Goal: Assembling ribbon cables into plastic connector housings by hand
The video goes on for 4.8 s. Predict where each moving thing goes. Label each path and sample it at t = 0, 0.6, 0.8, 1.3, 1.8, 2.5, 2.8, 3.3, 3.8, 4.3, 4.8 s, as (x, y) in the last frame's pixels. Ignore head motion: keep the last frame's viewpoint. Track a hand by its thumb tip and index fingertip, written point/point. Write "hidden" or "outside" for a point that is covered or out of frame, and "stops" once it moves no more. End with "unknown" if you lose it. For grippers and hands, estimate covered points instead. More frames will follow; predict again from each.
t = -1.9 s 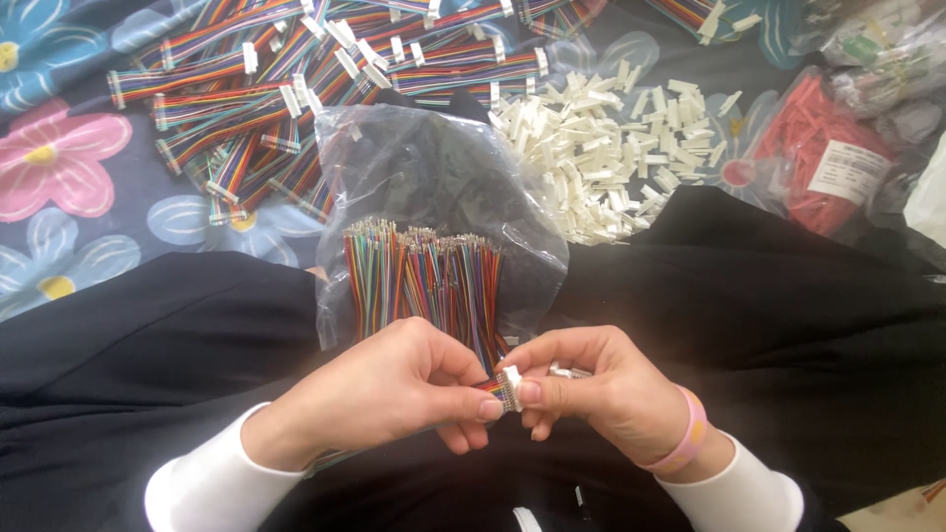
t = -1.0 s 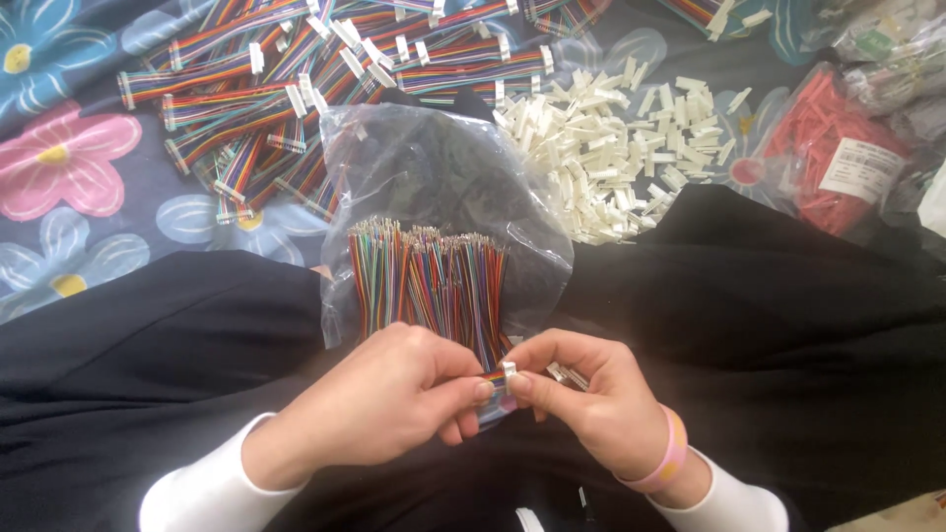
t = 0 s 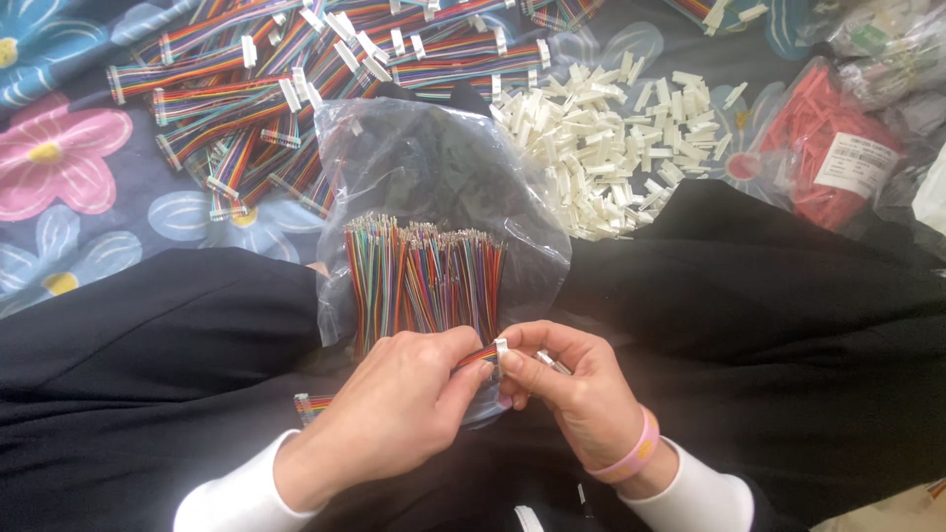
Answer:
rainbow ribbon cable: (406, 378) (268, 91) stops
rainbow ribbon cable: hidden hidden hidden (497, 332) (507, 357) (519, 272) (501, 271) (497, 302) (483, 315) (491, 409) (488, 412)
white connector housing: (501, 352) (276, 9) stops
left hand: (477, 373)/(466, 388) (452, 391)/(423, 393) (457, 387)/(433, 395) (515, 370)/(481, 419) (520, 396)/(503, 428) (504, 387)/(528, 339) (512, 340)/(544, 316) (516, 328)/(538, 318) (481, 293)/(512, 286) (529, 365)/(560, 344) (533, 364)/(556, 360)
right hand: (507, 366)/(498, 352) (493, 425)/(510, 423) (481, 433)/(481, 418) (529, 401)/(524, 427) (541, 421)/(562, 455) (559, 371)/(540, 374) (528, 376)/(527, 393) (524, 401)/(524, 417) (518, 412)/(515, 427) (553, 313)/(516, 334) (548, 328)/(520, 335)

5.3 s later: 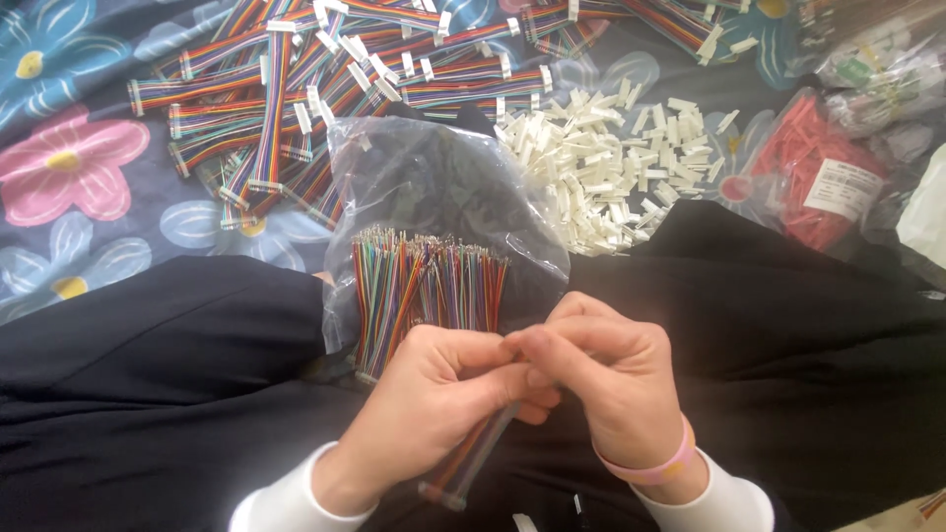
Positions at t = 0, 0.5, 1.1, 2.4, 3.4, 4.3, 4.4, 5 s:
rainbow ribbon cable: (482, 429) (453, 397) (500, 356) (508, 395) (422, 423) (427, 416) (427, 417) (485, 370)
white connector housing: hidden (536, 360) (534, 367) (520, 368) (530, 370) (522, 384) (521, 385) (508, 364)
left hand: (533, 377)/(556, 368) (490, 370)/(511, 375) (510, 363)/(531, 368) (510, 408)/(525, 420) (506, 397)/(507, 418) (499, 404)/(494, 423) (498, 407)/(493, 426) (491, 388)/(490, 412)
right hand: (534, 345)/(516, 347) (550, 350)/(521, 301) (539, 344)/(516, 340) (531, 385)/(513, 385) (545, 370)/(521, 372) (534, 387)/(515, 381) (533, 388)/(515, 379) (515, 380)/(501, 373)

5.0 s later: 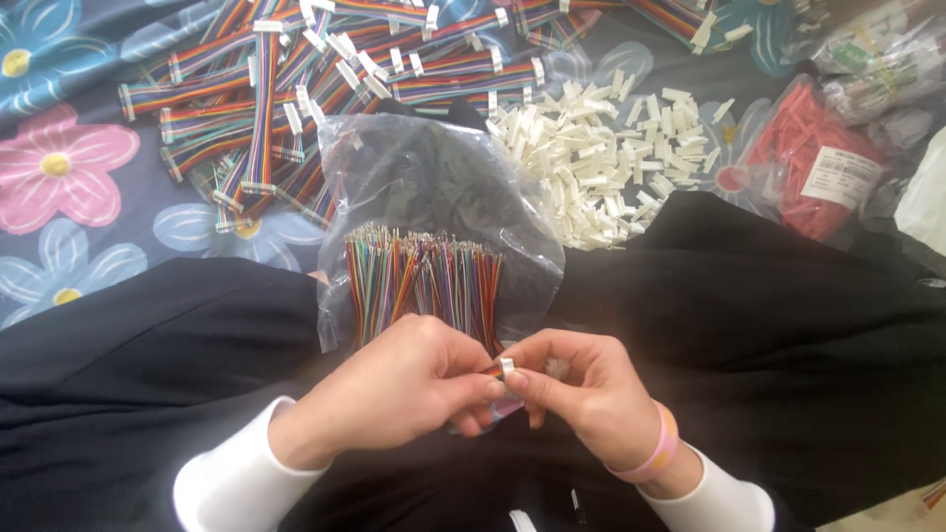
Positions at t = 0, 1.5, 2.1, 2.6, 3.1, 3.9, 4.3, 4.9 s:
rainbow ribbon cable: (485, 375) (414, 383) (286, 169) (280, 142) stops
rainbow ribbon cable: hidden hidden (431, 376) (486, 372) (489, 314) (462, 422) (460, 410) (478, 362)
white connector housing: (507, 369) (507, 348) (366, 141) (344, 98) stops
left hand: (491, 393)/(490, 418) (483, 370)/(468, 378) (350, 170)/(339, 116) (418, 400)/(441, 388) (500, 418)/(529, 370) (512, 361)/(525, 383) (509, 356)/(523, 371) (487, 376)/(492, 396)
right hand: (515, 384)/(501, 377) (513, 361)/(505, 349) (465, 433)/(472, 432) (498, 433)/(495, 459) (513, 424)/(497, 443) (555, 321)/(511, 329) (511, 323)/(505, 335) (524, 360)/(501, 333)

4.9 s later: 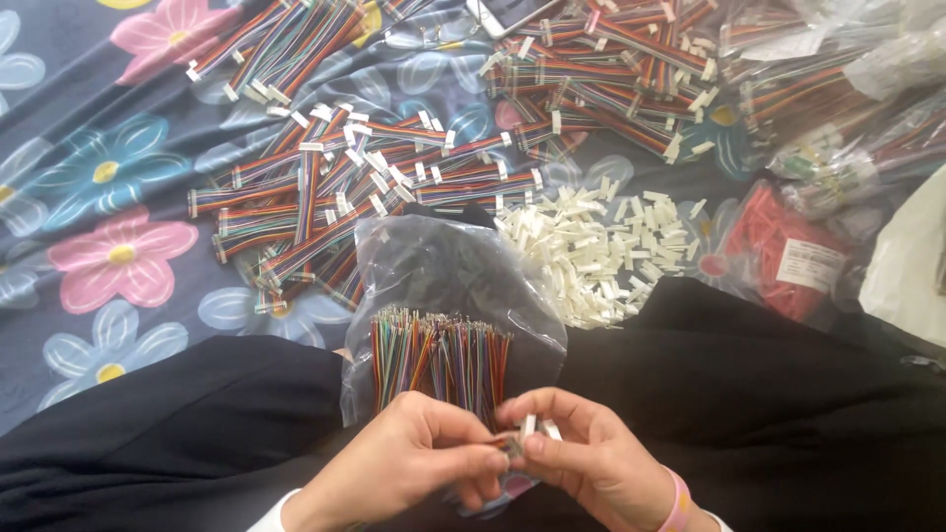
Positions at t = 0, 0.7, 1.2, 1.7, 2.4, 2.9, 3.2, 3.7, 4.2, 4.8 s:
rainbow ribbon cable: (488, 448) (438, 502) (490, 478) (415, 491) (416, 495) (414, 499) (412, 497) (410, 505) (412, 511) (415, 501)
white connector housing: (528, 430) (529, 454) (514, 457) (524, 454) (523, 457) (520, 465) (514, 465) (517, 472) (515, 464) (505, 459)
left hand: (496, 462)/(501, 482) (506, 474)/(514, 490) (501, 490)/(513, 502) (496, 479)/(494, 496) (496, 484)/(489, 504) (493, 489)/(489, 507) (490, 491)/(484, 507) (493, 494)/(486, 511) (496, 493)/(491, 510) (488, 484)/(484, 506)
right hand: (530, 445)/(508, 418) (530, 456)/(500, 430) (526, 482)/(508, 475) (542, 459)/(526, 454) (537, 460)/(520, 458) (535, 467)/(517, 460) (527, 469)/(512, 462) (529, 472)/(513, 463) (525, 468)/(511, 460) (510, 471)/(501, 466)

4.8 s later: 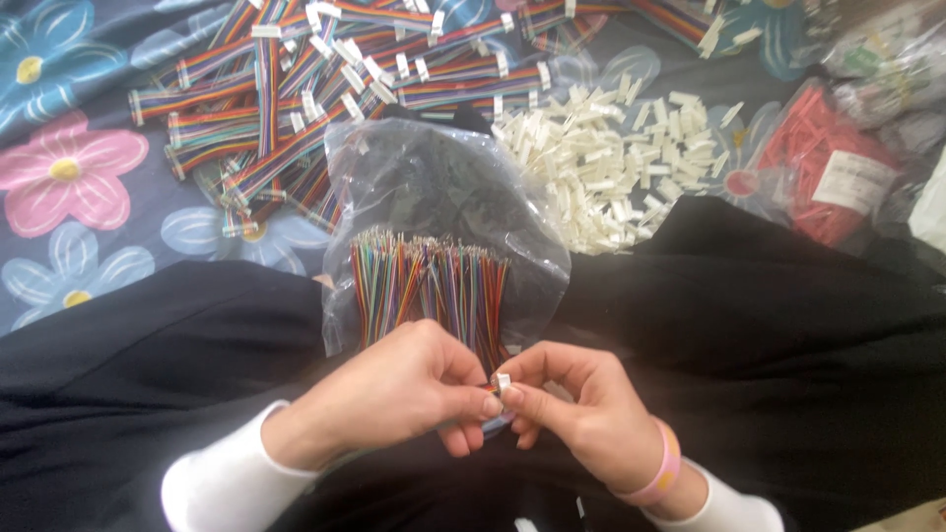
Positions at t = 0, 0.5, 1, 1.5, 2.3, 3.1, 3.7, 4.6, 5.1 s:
rainbow ribbon cable: (406, 429) (487, 387) (409, 390) (282, 180) (256, 167) stops
rainbow ribbon cable: hidden hidden hidden hidden (468, 321) (478, 363) (454, 322) (458, 399) (455, 438)
white connector housing: (504, 386) (509, 382) (511, 362) (370, 157) (332, 184) stops
left hand: (487, 411)/(482, 431) (482, 399)/(471, 429) (481, 384)/(474, 396) (346, 167)/(338, 167) (435, 328)/(419, 345) (431, 329)/(434, 343) (499, 402)/(524, 373) (459, 324)/(485, 309) (505, 387)/(520, 394)
right hand: (509, 397)/(501, 392) (511, 400)/(503, 392) (514, 376)/(508, 368) (514, 391)/(522, 399) (492, 403)/(485, 419) (509, 405)/(499, 446) (512, 426)/(498, 431) (519, 442)/(498, 441) (525, 364)/(495, 350)

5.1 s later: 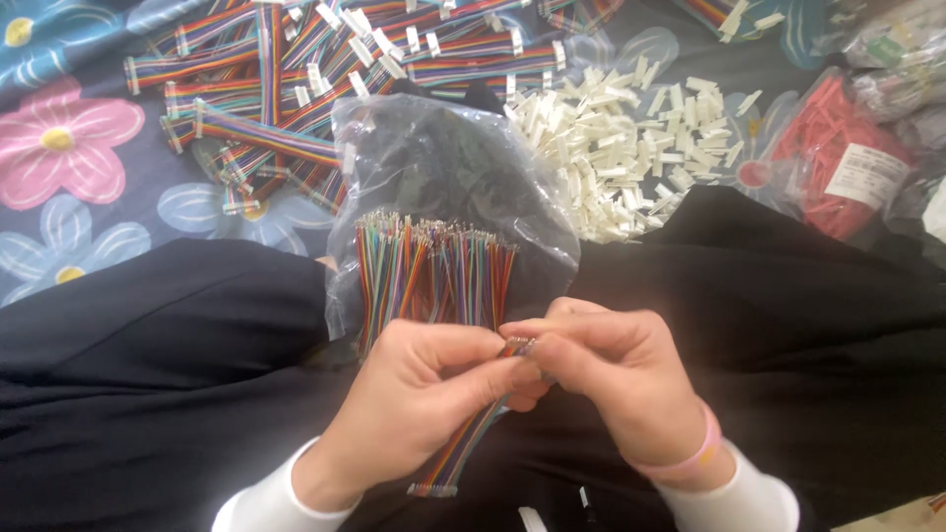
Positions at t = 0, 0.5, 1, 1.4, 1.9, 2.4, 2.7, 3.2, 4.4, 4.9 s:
rainbow ribbon cable: (470, 424) (478, 441) (443, 405) (440, 444) (457, 450) (420, 428) stops
white connector housing: hidden hidden (536, 344) (533, 401) (513, 385) (527, 384) (529, 383) (527, 381) (525, 388) (521, 386)
left hand: (523, 375)/(537, 382) (528, 389)/(557, 364) (489, 350)/(516, 355) (510, 414)/(529, 425) (512, 447)/(526, 455) (500, 414)/(495, 435) (500, 411)/(493, 435) (502, 412)/(492, 435) (498, 407)/(493, 428) (493, 411)/(493, 428)
right hand: (542, 353)/(511, 338) (550, 344)/(507, 354) (551, 353)/(516, 273) (541, 409)/(529, 399) (528, 399)/(497, 374) (547, 391)/(526, 384) (548, 389)/(528, 381) (546, 388)/(524, 378) (540, 395)/(521, 386) (535, 391)/(519, 383)

